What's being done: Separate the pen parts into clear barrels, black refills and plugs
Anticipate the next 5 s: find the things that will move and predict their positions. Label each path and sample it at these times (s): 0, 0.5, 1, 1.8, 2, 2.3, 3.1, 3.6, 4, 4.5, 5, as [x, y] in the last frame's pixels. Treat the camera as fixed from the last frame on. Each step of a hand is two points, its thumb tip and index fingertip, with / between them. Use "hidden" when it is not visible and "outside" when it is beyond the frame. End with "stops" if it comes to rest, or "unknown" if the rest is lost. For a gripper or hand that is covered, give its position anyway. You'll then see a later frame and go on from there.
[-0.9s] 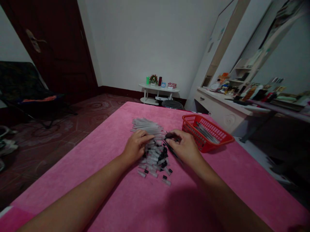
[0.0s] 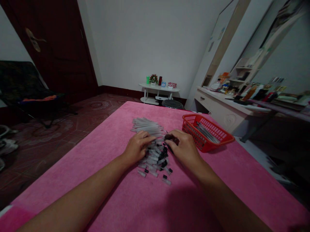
clear pen barrel: [156, 137] [156, 137] [156, 137] [156, 137] [156, 137] [156, 137] [139, 127] [140, 130] [143, 133] [144, 136] [145, 137]
small black pen plug: [166, 137] [166, 137] [166, 137] [166, 138] [161, 135] [152, 130] [131, 119] [128, 123] [131, 126] [132, 130] [132, 130]
clear pen cap: [167, 182] [167, 182] [167, 182] [167, 182] [167, 182] [167, 182] [166, 182] [164, 148] [161, 144] stops
left hand: [148, 143]/[158, 139] [148, 143]/[158, 139] [147, 143]/[158, 139] [148, 143]/[158, 140] [148, 143]/[158, 140] [148, 143]/[158, 141] [145, 130]/[143, 127] [144, 128]/[143, 128] [147, 131]/[144, 129] [150, 133]/[145, 133] [152, 137]/[145, 136]
right hand: [168, 140]/[165, 140] [166, 138]/[166, 143] [165, 140]/[166, 143] [164, 140]/[166, 146] [165, 139]/[167, 148] [164, 140]/[168, 149] [167, 184]/[167, 175] [164, 150]/[165, 149] [163, 145]/[162, 143] [163, 143]/[162, 141] [163, 146]/[165, 146]

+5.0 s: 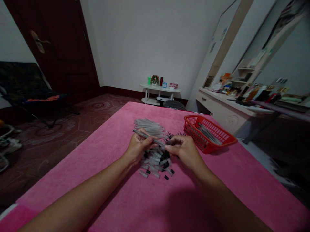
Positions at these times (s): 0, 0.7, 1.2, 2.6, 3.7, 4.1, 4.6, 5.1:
clear pen barrel: [147, 138] [207, 120] hidden hidden hidden hidden hidden hidden
clear pen cap: [161, 144] [197, 115] hidden hidden hidden hidden hidden hidden
clear pen barrel: hidden hidden hidden [139, 126] [147, 136] [135, 130] [137, 131] [139, 132]
left hand: [155, 138]/[147, 137] [145, 132]/[145, 130] [148, 141]/[150, 139] [146, 129]/[145, 126] [155, 138]/[153, 136] [140, 129]/[139, 127] [142, 131]/[141, 129] [145, 132]/[145, 132]
right hand: [165, 147]/[167, 147] [210, 125]/[213, 127] [180, 144]/[181, 144] [175, 149]/[171, 149] [175, 144]/[170, 143] [172, 141]/[169, 141] [167, 158]/[162, 156] [165, 159]/[161, 158]

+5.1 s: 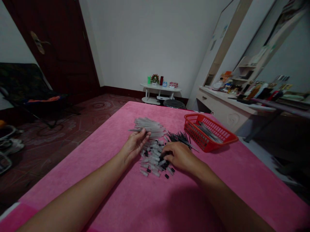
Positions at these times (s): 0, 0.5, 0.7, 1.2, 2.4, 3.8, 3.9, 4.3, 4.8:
clear pen barrel: [139, 131] [141, 132] [141, 131] [143, 133] [144, 133] [148, 137] stops
small black pen plug: hidden hidden [163, 155] [163, 145] [162, 143] stops
left hand: [146, 131]/[145, 131] [148, 132]/[147, 132] [149, 132]/[148, 132] [150, 133]/[149, 133] [153, 134]/[151, 134] [160, 141]/[155, 139] stops
right hand: [166, 158]/[162, 156] [166, 160]/[163, 159] [166, 158]/[164, 159] [163, 147]/[163, 145] [163, 144]/[165, 141] [165, 140]/[165, 146] stops

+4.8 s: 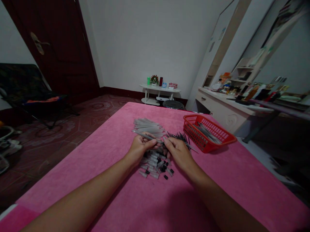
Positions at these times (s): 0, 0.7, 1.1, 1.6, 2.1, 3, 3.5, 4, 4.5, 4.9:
clear pen barrel: [146, 137] [150, 139] [135, 125] [139, 123] [150, 130] [157, 138] [159, 140] [159, 141] [161, 141] [162, 132]
clear pen cap: hidden hidden hidden hidden hidden [177, 135] [171, 136] [170, 139] [172, 140] [179, 132]
left hand: [157, 141]/[154, 138] [160, 145]/[156, 142] [139, 127]/[142, 125] [140, 131]/[143, 126] [150, 133]/[152, 134] [155, 141]/[158, 142] [156, 142]/[157, 145] [157, 143]/[159, 146] [154, 143]/[156, 142] [150, 133]/[151, 126]
right hand: [163, 141]/[164, 149] [162, 144]/[162, 151] [170, 140]/[169, 144] [171, 141]/[167, 139] [166, 141]/[165, 138] [177, 132]/[178, 133] [173, 136]/[172, 134] [173, 139]/[171, 138] [171, 140]/[173, 142] [181, 131]/[181, 133]

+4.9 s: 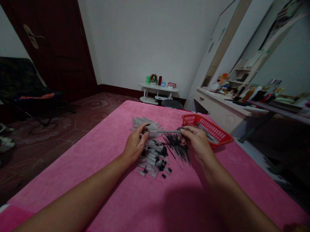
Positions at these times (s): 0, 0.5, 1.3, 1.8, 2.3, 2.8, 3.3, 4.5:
clear pen barrel: [161, 131] [207, 122] hidden hidden hidden hidden hidden hidden
clear pen barrel: hidden hidden hidden hidden [145, 135] [143, 122] [142, 131] [135, 126]
black pen refill: hidden hidden hidden hidden hidden [174, 148] [158, 142] hidden
left hand: [148, 132]/[150, 125] [140, 133]/[143, 130] [143, 138]/[145, 136] [146, 140]/[146, 139] [144, 139]/[145, 140] [145, 132]/[145, 127] [145, 129]/[145, 131] [135, 126]/[135, 125]
right hand: [180, 131]/[179, 133] [215, 123]/[213, 121] [177, 143]/[176, 143] [174, 153]/[175, 153] [176, 152]/[175, 152] [176, 151]/[176, 152] [164, 149]/[163, 150] [172, 138]/[169, 137]

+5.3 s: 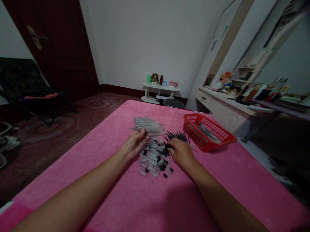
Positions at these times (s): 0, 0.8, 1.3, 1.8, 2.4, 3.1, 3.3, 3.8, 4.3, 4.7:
clear pen barrel: [140, 131] [144, 133] [147, 136] [147, 135] [146, 135] [146, 134] [146, 135] [146, 134] [147, 136] [148, 134]
small black pen plug: [168, 146] [162, 142] stops
left hand: [146, 130]/[145, 131] [154, 136]/[152, 135] [156, 138]/[153, 136] [158, 140]/[154, 138] [158, 139]/[155, 137] [158, 139]/[154, 137] [159, 140]/[155, 137] [158, 139]/[154, 137] [159, 141]/[155, 138] [156, 137]/[154, 134]
right hand: [169, 148]/[167, 146] [162, 143]/[161, 140] [163, 143]/[162, 142] [163, 143]/[163, 142] [164, 139]/[163, 149] [164, 140]/[164, 146] [165, 139]/[164, 150] [164, 141]/[164, 146] [163, 142]/[163, 149] [164, 141]/[164, 150]

